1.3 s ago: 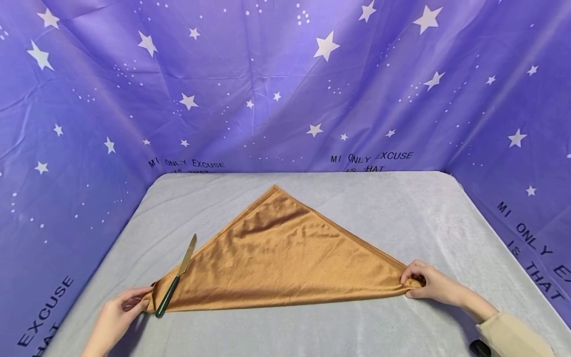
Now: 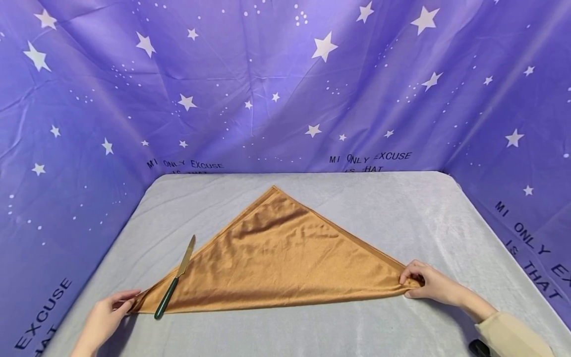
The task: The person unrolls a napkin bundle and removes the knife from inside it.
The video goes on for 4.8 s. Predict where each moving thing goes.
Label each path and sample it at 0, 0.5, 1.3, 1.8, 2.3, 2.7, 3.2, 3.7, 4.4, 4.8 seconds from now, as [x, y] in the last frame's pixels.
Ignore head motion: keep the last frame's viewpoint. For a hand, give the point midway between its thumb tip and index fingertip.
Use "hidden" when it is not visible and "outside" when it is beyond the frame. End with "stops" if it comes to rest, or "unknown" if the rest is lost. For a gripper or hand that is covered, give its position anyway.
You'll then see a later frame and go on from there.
knife with dark green handle: [177, 277] [177, 277] [177, 277] [177, 277] [177, 277] [178, 277] [177, 278] [177, 275] [176, 258] [186, 234]
left hand: [136, 298] [131, 298] [141, 284] [166, 290] [173, 293] [174, 293] [173, 294] [172, 293] [173, 273] [184, 247]

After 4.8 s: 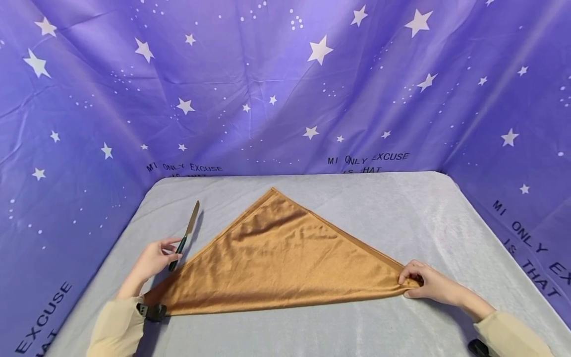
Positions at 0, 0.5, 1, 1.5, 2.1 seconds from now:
knife with dark green handle: [186, 236] [198, 221] [208, 215] stops
left hand: [183, 249] [197, 232] [207, 224] stops

